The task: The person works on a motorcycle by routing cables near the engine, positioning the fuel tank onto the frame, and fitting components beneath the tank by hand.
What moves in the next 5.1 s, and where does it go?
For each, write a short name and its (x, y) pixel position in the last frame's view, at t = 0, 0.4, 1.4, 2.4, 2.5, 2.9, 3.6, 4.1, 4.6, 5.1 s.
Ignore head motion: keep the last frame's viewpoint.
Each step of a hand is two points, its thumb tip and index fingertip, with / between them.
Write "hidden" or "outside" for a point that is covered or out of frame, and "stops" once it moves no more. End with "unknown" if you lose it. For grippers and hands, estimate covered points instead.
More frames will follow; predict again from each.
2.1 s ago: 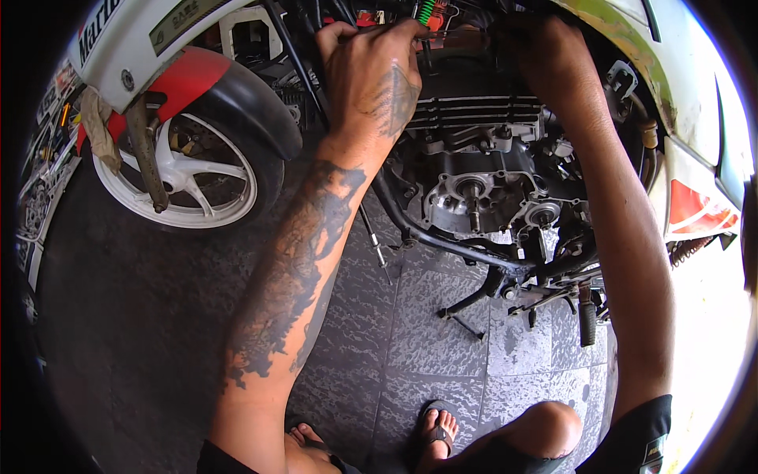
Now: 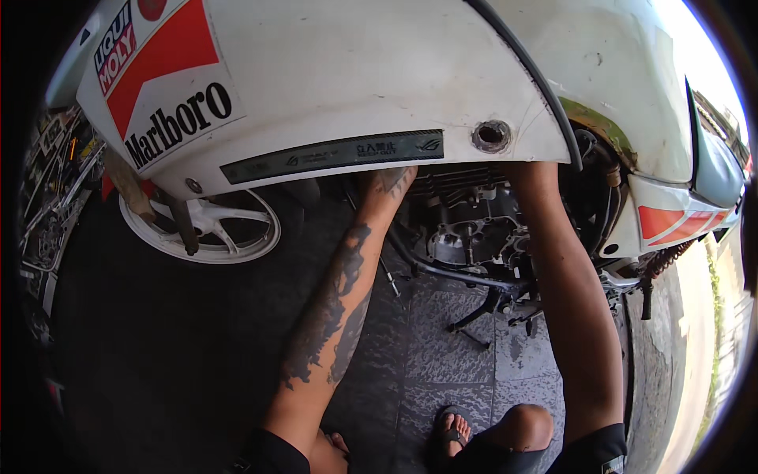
left hand: (408, 146)/(405, 145) (408, 129)/(410, 130) (410, 112)/(402, 107) unknown
right hand: (492, 125)/(497, 107) (508, 115)/(513, 101) (500, 113)/(500, 90) (503, 117)/(507, 100) (505, 116)/(510, 106) (502, 118)/(504, 98) (464, 120)/(465, 102) (449, 107)/(446, 87) (450, 113)/(445, 89) (437, 116)/(434, 91)

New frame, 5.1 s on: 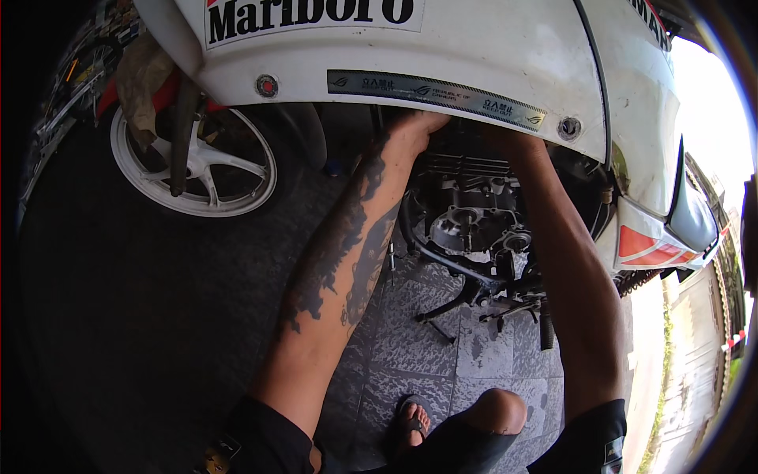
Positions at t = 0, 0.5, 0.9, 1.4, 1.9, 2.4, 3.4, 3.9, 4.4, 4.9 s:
left hand: (396, 107)/(415, 97) (390, 100)/(406, 85) (403, 108)/(412, 92) (416, 103)/(425, 90) (428, 92)/(440, 84) (448, 89)/(457, 89) (456, 97)/(464, 100) (439, 95)/(437, 87) (461, 90)/(450, 77) (466, 86)/(456, 76)
right hand: (468, 107)/(471, 85) (468, 102)/(466, 78) (471, 98)/(472, 84) (531, 127)/(529, 116) (511, 94)/(518, 79) (504, 79)/(513, 67) (514, 84)/(523, 71) (515, 99)/(522, 86) (493, 107)/(511, 98) (482, 116)/(488, 96)

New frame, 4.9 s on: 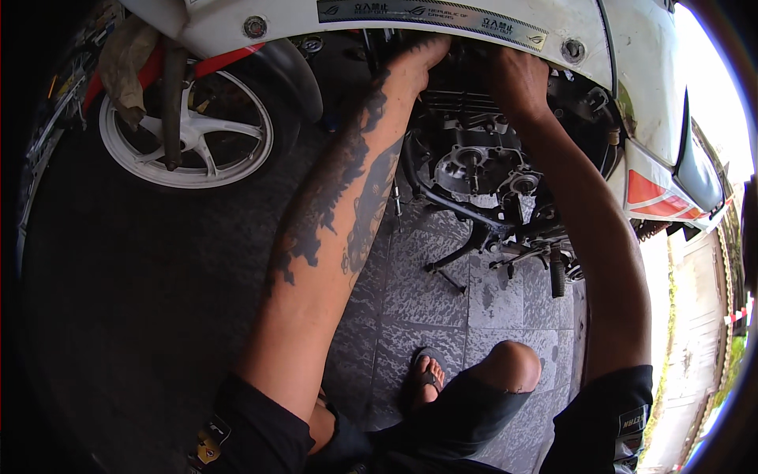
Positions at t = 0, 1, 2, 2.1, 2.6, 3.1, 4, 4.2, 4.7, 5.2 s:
white side fairing with Marlboro sticker: (415, 6) (415, 6) outside outside outside outside (296, 3) outside outside outside
left hand: (455, 28)/(444, 20) (456, 34)/(444, 27) (411, 58)/(415, 58) (401, 49)/(406, 51) (402, 33)/(407, 39) (400, 36)/(409, 41) (408, 26)/(410, 35) (409, 25)/(411, 33) (405, 41)/(405, 49) (410, 40)/(407, 47)
right hand: (474, 56)/(478, 37) (485, 62)/(483, 46) (486, 64)/(490, 60) (478, 50)/(482, 46) (466, 55)/(464, 44) (510, 86)/(515, 74) (482, 45)/(491, 32) (486, 32)/(499, 27) (483, 23)/(497, 23) (478, 24)/(493, 19)

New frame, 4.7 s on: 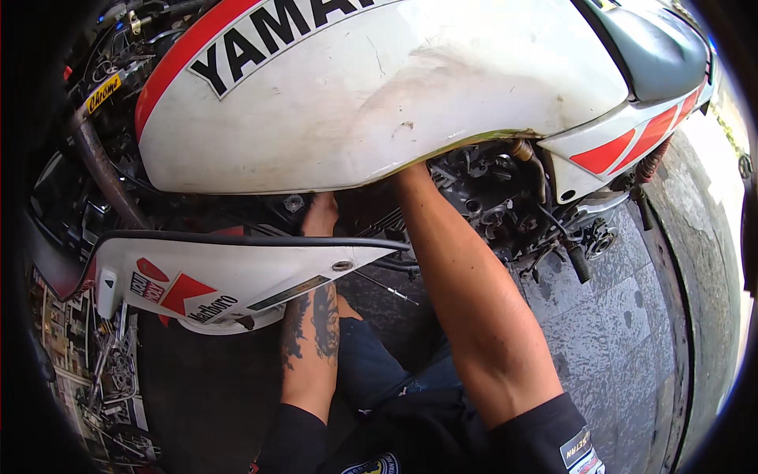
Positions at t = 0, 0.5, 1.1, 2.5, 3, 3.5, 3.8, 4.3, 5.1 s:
white side fairing with Marlboro sticker: (219, 278) (214, 280) (213, 286) (209, 286) (207, 305) (209, 274) (206, 276) (199, 276) (195, 300)
left hand: (324, 182)/(332, 179) (324, 180)/(331, 177) (329, 184)/(335, 177) (327, 176)/(340, 166) (329, 185)/(334, 174) (336, 179)/(330, 169) (334, 182)/(328, 171) (330, 181)/(331, 173) (325, 185)/(337, 178)
right hand: (360, 114)/(375, 91) (357, 120)/(369, 94) (367, 167)/(367, 140) (367, 203)/(370, 205) (405, 186)/(406, 179) (404, 169)/(408, 166) (391, 164)/(403, 163) (388, 157)/(402, 155) (380, 215)/(376, 195)

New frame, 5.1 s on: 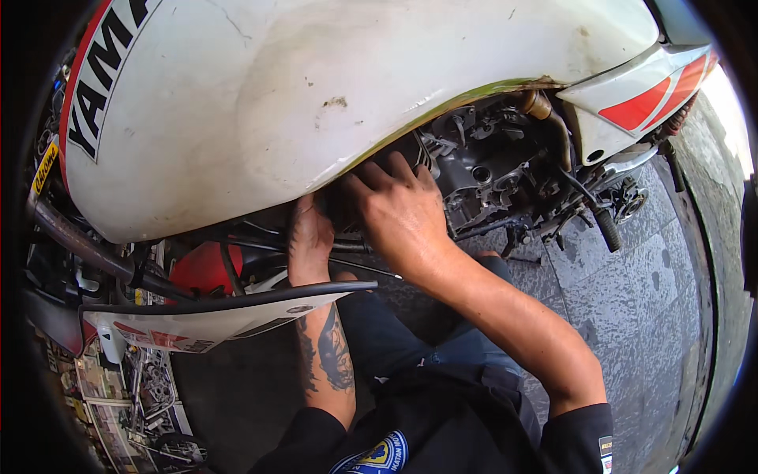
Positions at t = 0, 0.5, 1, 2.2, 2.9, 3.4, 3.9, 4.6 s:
white side fairing with Marlboro sticker: (195, 324) (198, 325) (207, 312) (192, 310) (183, 289) (186, 303) (190, 302) (198, 303)
left hand: (308, 173)/(321, 162) (309, 174)/(323, 158) (313, 172)/(322, 160) (320, 200)/(313, 183) (303, 175)/(300, 162) (306, 180)/(303, 165) (308, 182)/(304, 164) (316, 175)/(314, 165)
right hand: (368, 204)/(360, 182) (365, 213)/(366, 208) (362, 205)/(350, 190) (417, 203)/(396, 169) (413, 201)/(398, 171) (411, 205)/(394, 169) (413, 206)/(398, 170) (397, 167)/(384, 138)

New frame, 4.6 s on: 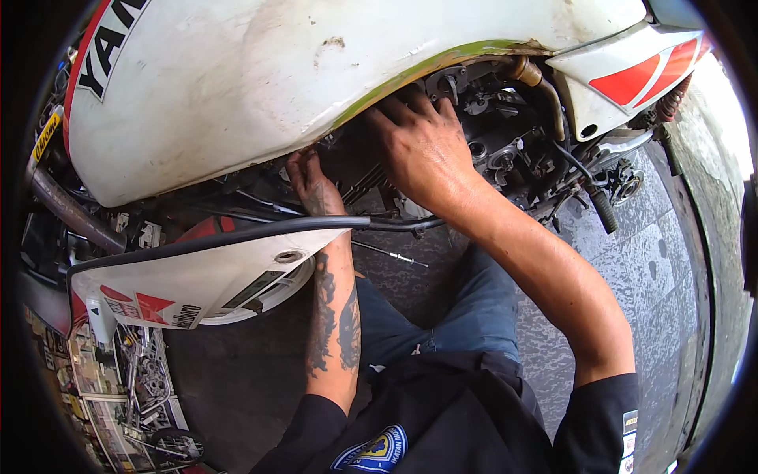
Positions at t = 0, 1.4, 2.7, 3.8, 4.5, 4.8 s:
left hand: (311, 153)/(309, 143) (304, 158)/(305, 146) (312, 148)/(306, 134) (294, 158)/(304, 146) (338, 176)/(321, 159) (362, 163)/(347, 142)

